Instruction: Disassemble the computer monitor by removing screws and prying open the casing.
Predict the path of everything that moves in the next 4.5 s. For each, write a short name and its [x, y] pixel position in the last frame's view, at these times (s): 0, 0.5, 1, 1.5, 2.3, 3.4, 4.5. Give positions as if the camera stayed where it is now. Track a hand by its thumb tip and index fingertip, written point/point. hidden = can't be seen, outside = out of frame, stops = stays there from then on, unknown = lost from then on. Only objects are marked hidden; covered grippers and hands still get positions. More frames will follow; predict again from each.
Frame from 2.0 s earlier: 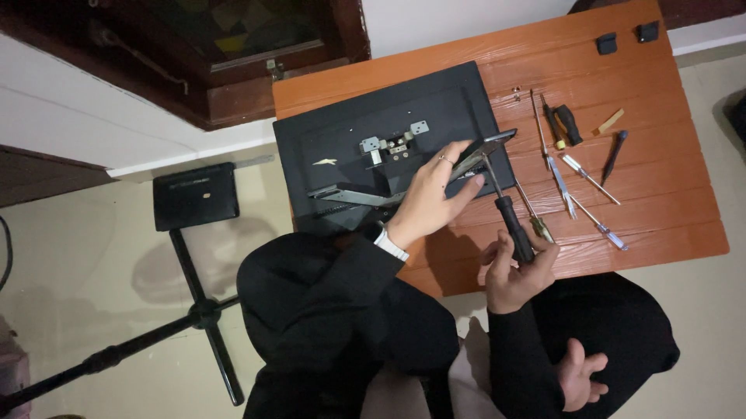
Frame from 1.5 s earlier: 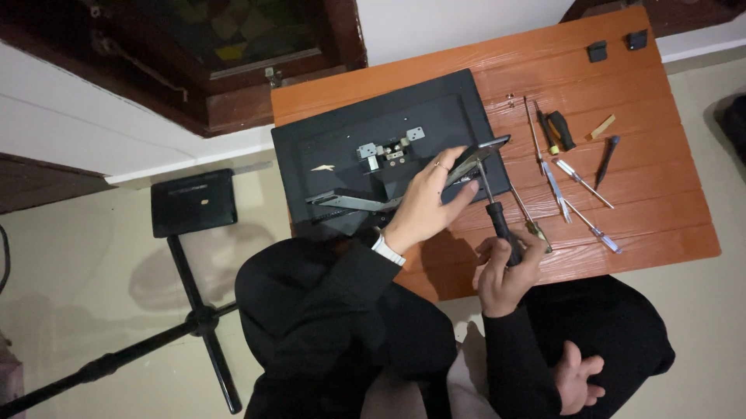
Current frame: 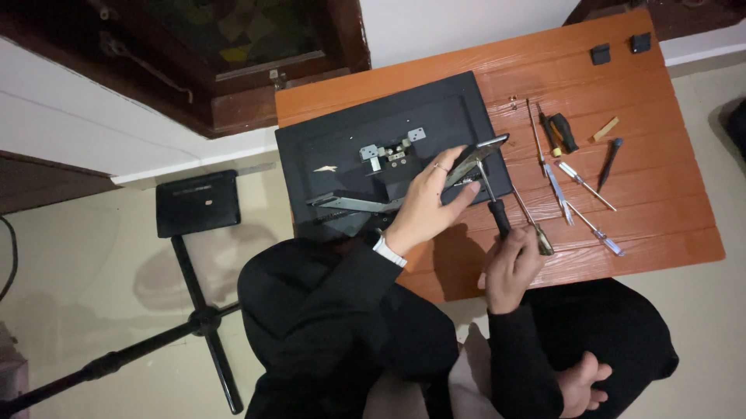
right hand: [524, 231]/[502, 244] [510, 242]/[528, 236] [519, 231]/[529, 227] [498, 238]/[520, 232] [505, 238]/[514, 231] [516, 234]/[514, 239] [501, 233]/[502, 239]

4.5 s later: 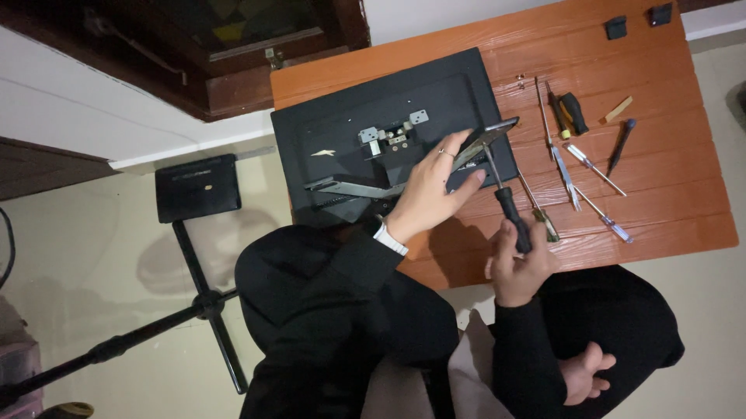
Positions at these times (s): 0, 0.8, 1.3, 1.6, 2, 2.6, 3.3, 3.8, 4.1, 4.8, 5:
black-handled screwdriver: [505, 199] [521, 192] [517, 195] [522, 192] [528, 192] [524, 186] [525, 187] [521, 190] [517, 190] stops
left hand: [482, 174]/[474, 132] [486, 172]/[477, 132] [491, 168]/[483, 129] [493, 168]/[485, 129] [495, 167]/[490, 132] [499, 168]/[490, 130] [497, 173]/[487, 130] [492, 173]/[482, 130] stops
right hand: [509, 220]/[509, 226] [561, 203]/[519, 229] [526, 212]/[511, 224] [522, 207]/[528, 204] [527, 202]/[529, 206] [530, 190]/[519, 219] [525, 202]/[539, 197] [521, 198]/[532, 194] [516, 198]/[528, 192] [516, 198]/[525, 198] [511, 197]/[519, 202]

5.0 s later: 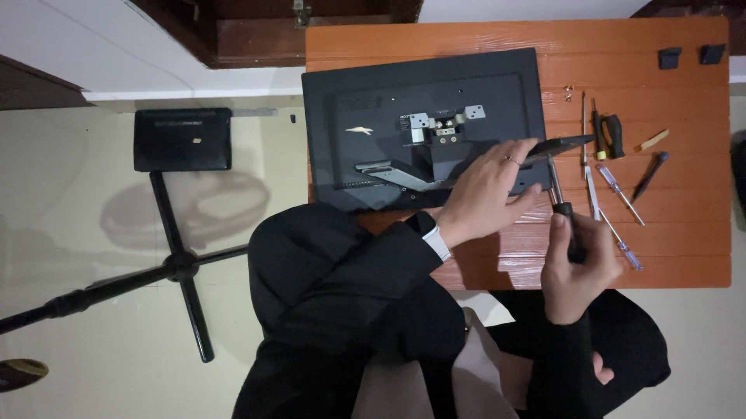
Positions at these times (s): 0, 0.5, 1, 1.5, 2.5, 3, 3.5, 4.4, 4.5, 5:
left hand: [538, 186]/[538, 144] [539, 186]/[538, 143] [538, 186]/[537, 142] [538, 187]/[536, 146] [539, 189]/[535, 141] [537, 189]/[532, 139] [538, 190]/[533, 140] [536, 190]/[535, 138] [534, 187]/[534, 138] [521, 182]/[529, 136]

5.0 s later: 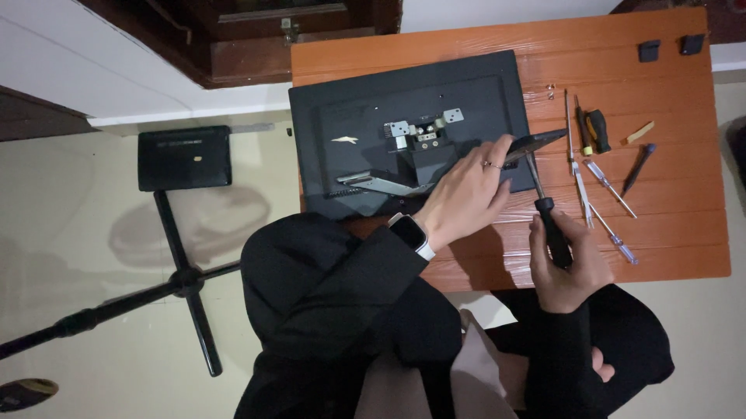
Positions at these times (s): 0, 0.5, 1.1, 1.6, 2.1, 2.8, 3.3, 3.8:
right hand: [538, 216]/[553, 211] [535, 214]/[556, 211] [533, 213]/[562, 208] [536, 213]/[570, 205] [539, 216]/[569, 213] [537, 217]/[551, 211] stops

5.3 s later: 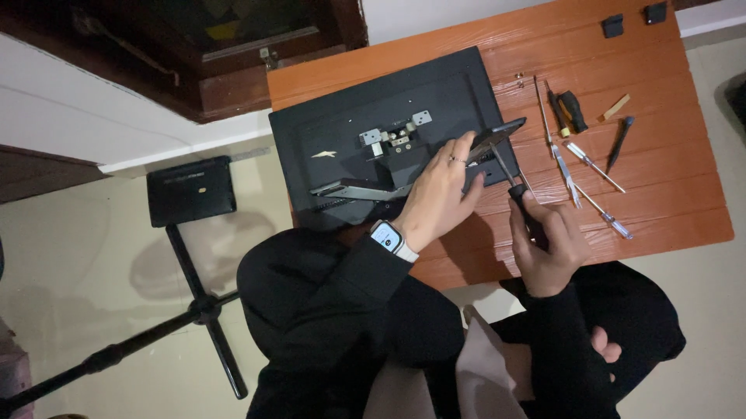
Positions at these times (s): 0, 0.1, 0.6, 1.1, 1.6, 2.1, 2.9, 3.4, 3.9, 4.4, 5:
black-handled screwdriver: [519, 194] [518, 194] [519, 193] [521, 193] [510, 200] [489, 245] [488, 254] [512, 248] [514, 195] [520, 183] [522, 182]
left hand: [480, 174]/[473, 132] [482, 176]/[473, 133] [488, 181]/[475, 133] [491, 182]/[479, 130] [488, 180]/[473, 136] [465, 231]/[450, 198] [467, 248]/[455, 212] [479, 237]/[466, 209] [478, 170]/[462, 141] [484, 154]/[476, 115] [485, 154]/[481, 120]
right hand: [514, 199]/[523, 197] [512, 198]/[521, 196] [511, 199]/[522, 201] [516, 195]/[525, 197] [505, 215]/[519, 208] [484, 255]/[493, 244] [484, 263]/[493, 257] [508, 256]/[517, 247] [510, 209]/[524, 199] [516, 190]/[526, 186] [518, 187]/[530, 181]

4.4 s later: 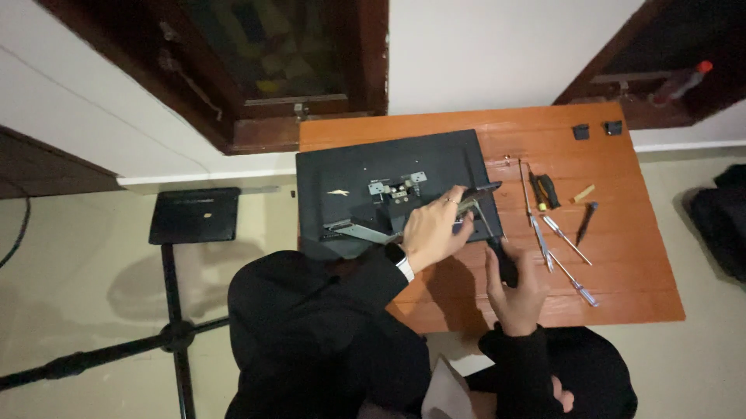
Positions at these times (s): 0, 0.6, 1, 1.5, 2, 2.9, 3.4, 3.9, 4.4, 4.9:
left hand: [468, 218]/[464, 188] [469, 218]/[468, 192] [472, 218]/[465, 195] [473, 222]/[466, 198] [468, 217]/[462, 193] [474, 246]/[462, 196] [479, 246]/[463, 197] [478, 249]/[463, 197] [480, 249]/[463, 198] [483, 246]/[461, 193]
right hand: [491, 249]/[499, 247] [493, 248]/[502, 244] [492, 247]/[500, 247] [497, 247]/[500, 251] [488, 253]/[503, 251] [491, 248]/[512, 245] [495, 250]/[510, 250] [501, 251]/[510, 259] [504, 249]/[502, 260] [503, 245]/[495, 259]

